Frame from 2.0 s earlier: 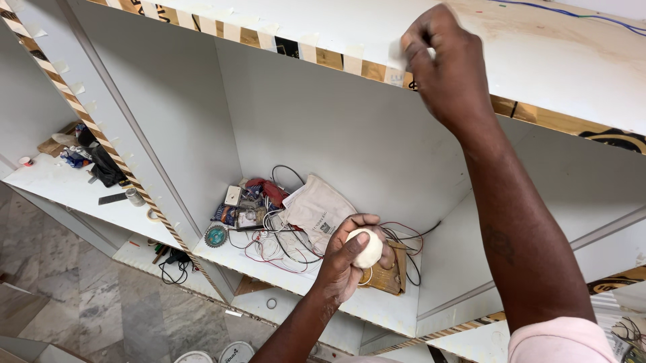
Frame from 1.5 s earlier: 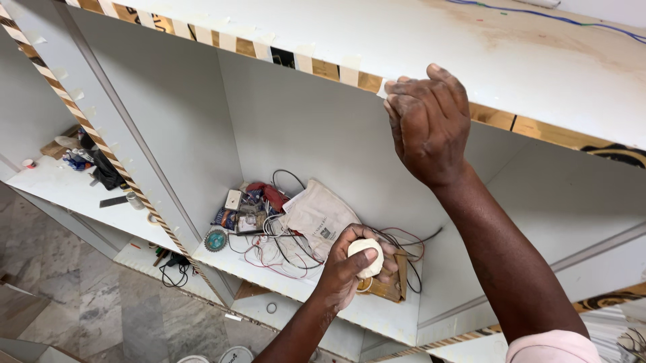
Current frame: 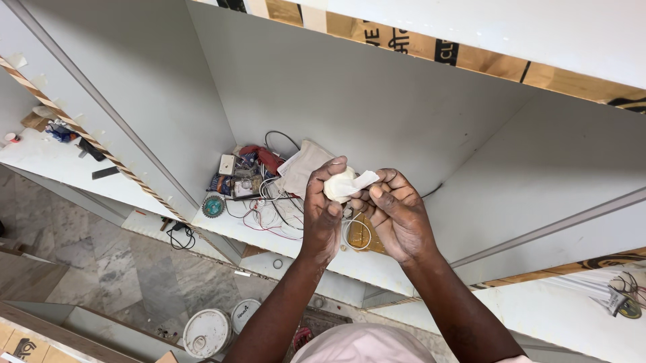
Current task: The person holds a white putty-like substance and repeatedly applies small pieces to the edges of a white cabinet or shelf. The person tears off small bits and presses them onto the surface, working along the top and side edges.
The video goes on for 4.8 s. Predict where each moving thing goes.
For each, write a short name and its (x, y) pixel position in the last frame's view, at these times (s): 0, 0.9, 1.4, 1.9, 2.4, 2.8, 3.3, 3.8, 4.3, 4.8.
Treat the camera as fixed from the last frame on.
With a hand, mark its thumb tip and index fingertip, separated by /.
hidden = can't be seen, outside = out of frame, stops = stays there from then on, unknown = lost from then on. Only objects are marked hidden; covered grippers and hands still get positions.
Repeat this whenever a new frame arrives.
white ball of wadded tape: (340, 187) (346, 203) (317, 209) (322, 211) (327, 210) (328, 206) (337, 206) (314, 188) (298, 187) (290, 178)
strip of white masking tape: (314, 18) (314, 18) (314, 18) (332, 12) outside (330, 4) (331, 18) (332, 31) (325, 41) (326, 138)
left hand: (335, 204)/(338, 167) (343, 202)/(344, 186) (290, 187)/(312, 183) (304, 190)/(318, 194) (308, 190)/(324, 190) (308, 188)/(330, 191) (313, 190)/(332, 183) (300, 183)/(312, 167) (262, 182)/(291, 158) (265, 181)/(282, 157)
right hand: (379, 188)/(375, 176) (369, 206)/(365, 185) (393, 95)/(402, 94) outside outside (329, 2)/outside (327, 12)/(346, 13) (337, 60)/(335, 48) (323, 79)/(322, 73) (350, 133)/(346, 137)

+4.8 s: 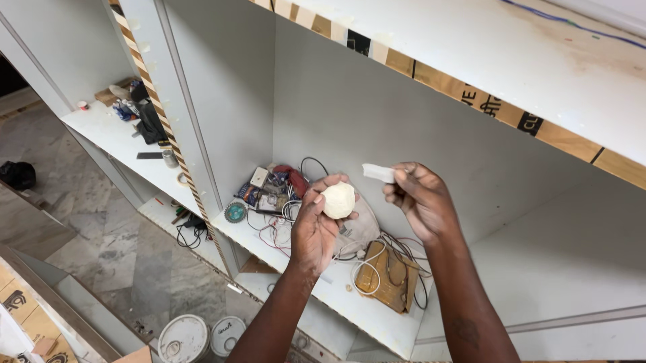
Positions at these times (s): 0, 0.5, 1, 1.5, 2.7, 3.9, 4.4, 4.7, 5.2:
white ball of wadded tape: (338, 200) (347, 214) (351, 217) (356, 229) (355, 248) (355, 252) (348, 238) (327, 212) (335, 202)
strip of white masking tape: (378, 172) (359, 208) (366, 219) hidden hidden hidden hidden hidden hidden
strip of white masking tape: (378, 51) (378, 51) (378, 51) (378, 51) (381, 53) (395, 40) (376, 91) (366, 169) (350, 218)
left hand: (317, 197)/(334, 180) (345, 220)/(348, 198) (345, 210)/(344, 193) (345, 223)/(351, 207) (345, 218)/(361, 232) (347, 220)/(360, 234) (336, 217)/(347, 218) (315, 213)/(319, 192) (301, 210)/(331, 180)
right hand: (399, 173)/(393, 175) (383, 206)/(373, 207) (376, 220)/(371, 213) (365, 240)/(379, 217) (397, 27)/(403, 30) (386, 49)/(407, 48) (381, 97)/(385, 91) (368, 167)/(371, 165) (369, 212)/(360, 218)

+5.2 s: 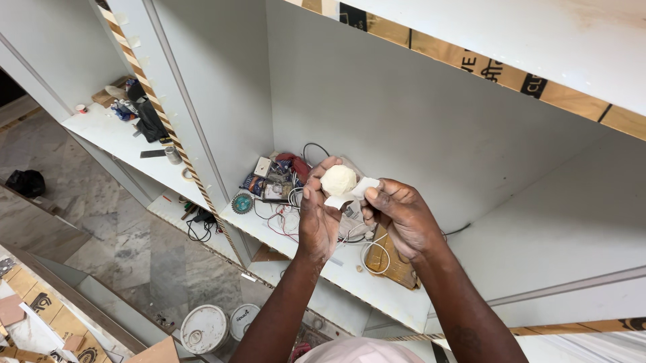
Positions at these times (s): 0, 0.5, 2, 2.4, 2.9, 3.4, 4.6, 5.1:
white ball of wadded tape: (338, 180) (348, 188) (358, 220) (340, 227) (332, 207) (328, 205) (307, 190) (305, 184)
strip of white masking tape: (353, 193) (373, 183) hidden hidden hidden hidden hidden hidden
strip of white masking tape: (330, 8) (330, 8) (330, 8) (330, 8) (336, 5) outside (348, 141) (314, 199)
left hand: (304, 190)/(332, 159) (344, 193)/(342, 164) (342, 206)/(356, 189) (311, 198)/(342, 201) (330, 210)/(329, 183) (324, 204)/(327, 182) (277, 190)/(300, 165) (291, 199)/(296, 161)
right hand: (373, 189)/(364, 196) (380, 185)/(371, 192) (347, 219)/(348, 172) (368, 25)/(370, 20) outside outside (367, 136)/(363, 136) (333, 190)/(330, 192)

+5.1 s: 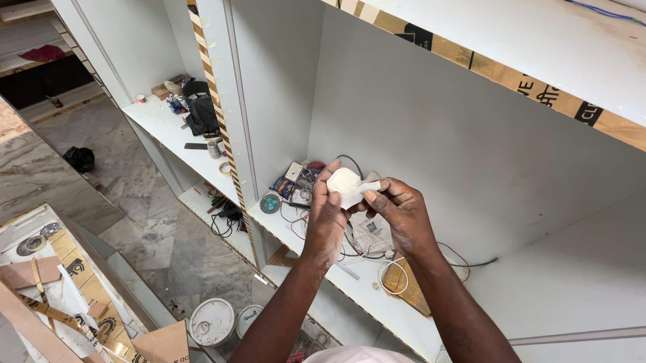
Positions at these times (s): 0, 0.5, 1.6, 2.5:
white ball of wadded tape: (344, 184) (348, 190) (343, 226) (353, 210)
strip of white masking tape: (359, 193) (369, 179) hidden hidden
strip of white masking tape: (369, 13) (369, 13) (369, 13) (408, 4)
left hand: (332, 195)/(337, 162) (339, 194)/(343, 169) (325, 200)/(348, 205) (339, 204)/(352, 188)
right hand: (370, 193)/(367, 195) (373, 180)/(368, 182) outside (406, 6)/outside

